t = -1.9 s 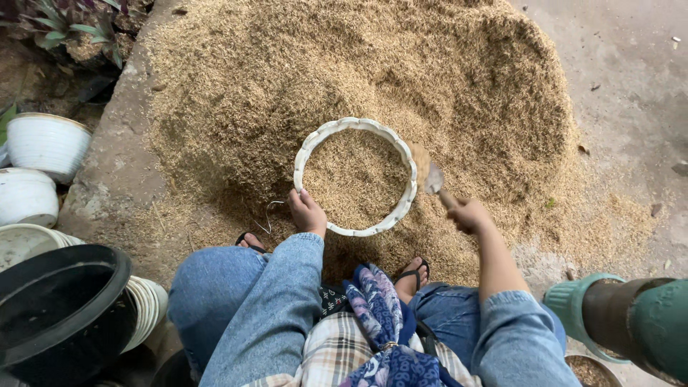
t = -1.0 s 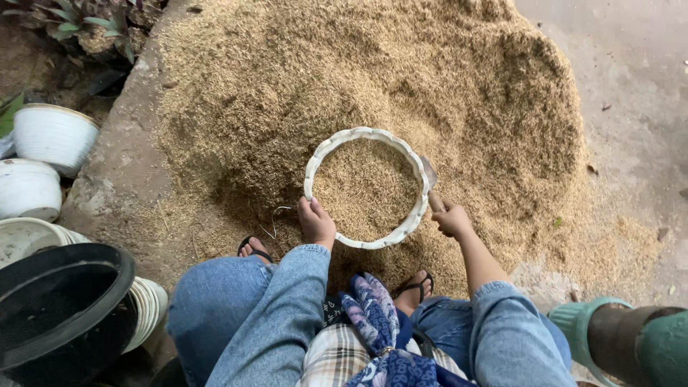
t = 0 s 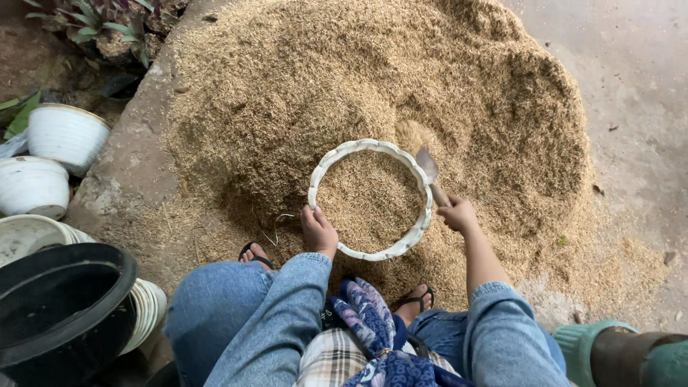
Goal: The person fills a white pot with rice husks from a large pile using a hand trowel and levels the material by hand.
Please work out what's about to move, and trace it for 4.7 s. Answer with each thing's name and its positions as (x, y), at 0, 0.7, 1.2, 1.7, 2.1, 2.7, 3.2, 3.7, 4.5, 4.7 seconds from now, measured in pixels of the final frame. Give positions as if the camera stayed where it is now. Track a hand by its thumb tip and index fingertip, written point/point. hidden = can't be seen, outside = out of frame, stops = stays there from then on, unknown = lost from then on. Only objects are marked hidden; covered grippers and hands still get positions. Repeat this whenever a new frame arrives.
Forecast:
metal hand trowel with wooden handle: (433, 181) (465, 198) (466, 177) (463, 203) (445, 189) (470, 165) (445, 158) (477, 154) (455, 154) (477, 153)
right hand: (435, 213)/(441, 197) (475, 230)/(480, 219) (480, 219)/(487, 198) (477, 230)/(479, 222) (454, 222)/(459, 208) (477, 206)/(484, 190) (460, 192)/(464, 173) (499, 187)/(507, 175) (484, 200)/(489, 178) (488, 194)/(497, 180)

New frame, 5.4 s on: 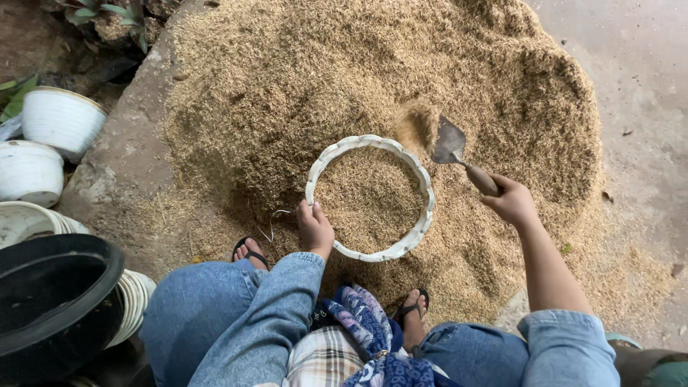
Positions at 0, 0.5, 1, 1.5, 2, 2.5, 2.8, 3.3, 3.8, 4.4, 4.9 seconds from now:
metal hand trowel with wooden handle: (460, 160) (438, 162) (450, 161) (437, 161) (455, 164) (439, 167) (437, 158) (464, 157) (437, 158) (459, 165) (446, 159)
right hand: (474, 204)/(483, 181) (449, 193)/(452, 182) (471, 206)/(475, 180) (447, 194)/(449, 179) (476, 207)/(480, 182) (453, 196)/(458, 183) (445, 190)/(452, 173) (471, 199)/(482, 178) (448, 191)/(452, 174) (472, 200)/(479, 186) (456, 194)/(462, 176)

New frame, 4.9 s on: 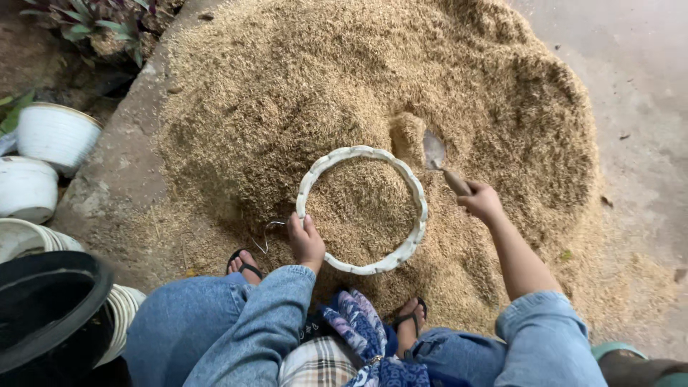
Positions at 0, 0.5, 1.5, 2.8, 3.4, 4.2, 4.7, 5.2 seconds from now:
metal hand trowel with wooden handle: (441, 168) (455, 175) (453, 170) (418, 183) (386, 246) (428, 204) (424, 191) (459, 211)
left hand: (307, 216)/(300, 213) (307, 219)/(300, 215) (306, 219)/(300, 216) (308, 219)/(304, 216) (316, 227)/(295, 214) (304, 215)/(299, 208) stops
right hand: (452, 203)/(457, 185) (470, 213)/(479, 191) (465, 216)/(475, 193) (460, 224)/(452, 200) (422, 291)/(418, 266) (430, 229)/(437, 215) (423, 212)/(431, 197) (467, 250)/(478, 221)

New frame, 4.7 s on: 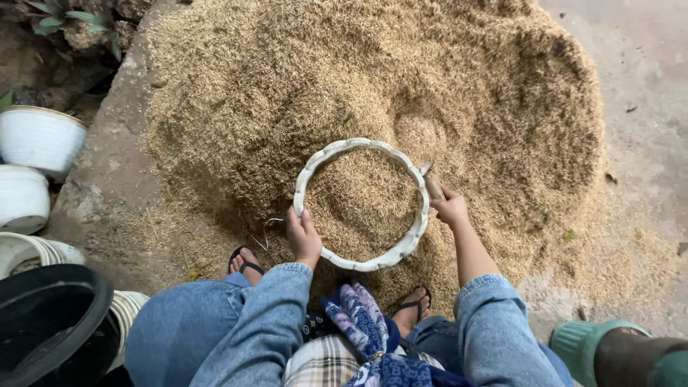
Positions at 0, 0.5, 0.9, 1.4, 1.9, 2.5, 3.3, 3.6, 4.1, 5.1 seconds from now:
metal hand trowel with wooden handle: (430, 180) (469, 204) (401, 249) (397, 251) (416, 215) (456, 231) (425, 176) (450, 171) (410, 232) (395, 207)
left hand: (305, 211)/(299, 205) (308, 210)/(301, 205) (323, 236)/(296, 218) (334, 264)/(310, 241) (334, 263)/(298, 231) (316, 219)/(288, 208) (303, 212)/(286, 197) (305, 207)/(289, 195) (316, 234)/(291, 216) (350, 280)/(299, 220)
right hand: (429, 201)/(438, 185) (480, 244)/(490, 213) (419, 289)/(426, 255) (419, 294)/(423, 258) (444, 263)/(444, 232) (469, 253)/(471, 247) (426, 199)/(434, 182) (455, 207)/(466, 183) (431, 273)/(436, 238) (415, 256)/(422, 224)

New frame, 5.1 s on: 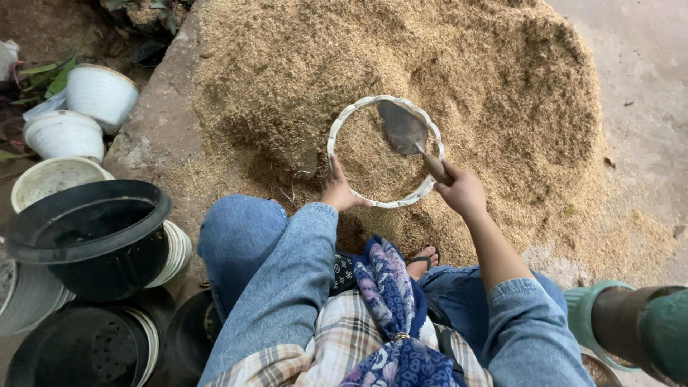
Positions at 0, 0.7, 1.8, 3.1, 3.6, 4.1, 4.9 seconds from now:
metal hand trowel with wooden handle: (417, 145) (464, 164) (465, 128) (403, 169) (402, 176) (474, 165) (443, 142)
left hand: (375, 209)/(332, 155) (343, 152)/(328, 145) (343, 154)/(319, 138) (365, 204)/(326, 168) (364, 205)/(326, 167) (350, 160)/(320, 148) (342, 159)/(322, 148)
right hand: (433, 188)/(440, 162) (470, 189)/(470, 181) (470, 160)/(479, 142) (425, 212)/(428, 186) (423, 215)/(427, 188) (476, 198)/(484, 184) (440, 159)/(451, 146)

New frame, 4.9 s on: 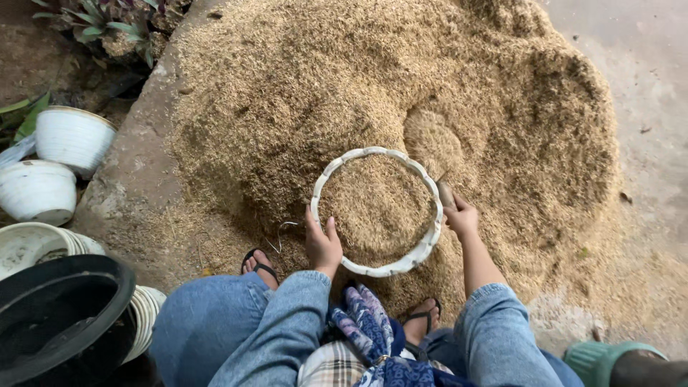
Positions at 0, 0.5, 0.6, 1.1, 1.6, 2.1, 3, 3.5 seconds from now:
metal hand trowel with wooden handle: (444, 190) (472, 214) (458, 232) (487, 228) (439, 259) stops
left hand: (331, 219)/(309, 206) (333, 222)/(307, 208) (338, 228)/(308, 212) (342, 237)/(311, 216) (344, 225)/(335, 201) (355, 218)/(341, 193) (335, 224)/(315, 205) (329, 228)/(308, 206)
right hand: (440, 207)/(453, 192) (486, 251)/(498, 221) (479, 272)/(487, 240) (478, 267)/(493, 244) (367, 222)/(364, 203) (394, 201)/(401, 178) (412, 195)/(435, 175) (331, 250)/(323, 213)

